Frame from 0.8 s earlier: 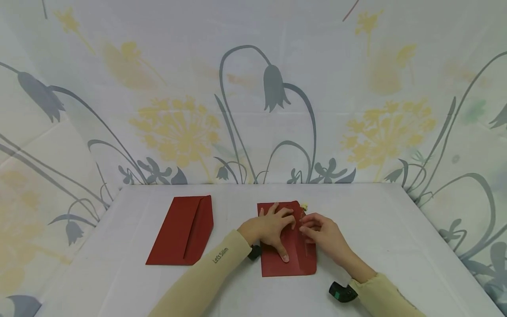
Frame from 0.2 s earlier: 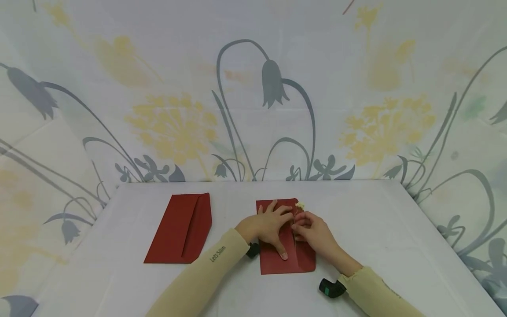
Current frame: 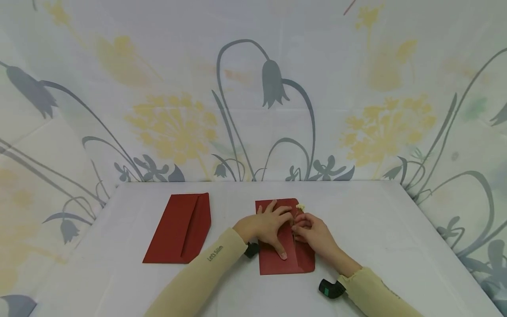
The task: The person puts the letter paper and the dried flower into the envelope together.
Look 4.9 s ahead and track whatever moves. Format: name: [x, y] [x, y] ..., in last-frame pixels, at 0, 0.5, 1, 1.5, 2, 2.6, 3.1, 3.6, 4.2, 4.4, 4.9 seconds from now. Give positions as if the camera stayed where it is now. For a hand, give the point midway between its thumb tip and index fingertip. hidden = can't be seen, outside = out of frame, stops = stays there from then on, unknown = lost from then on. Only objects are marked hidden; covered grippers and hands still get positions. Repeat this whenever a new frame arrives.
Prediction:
small dried flower: [299, 208] [302, 208] [299, 211] [295, 221] [294, 222] [293, 223] [292, 224] hidden hidden hidden hidden

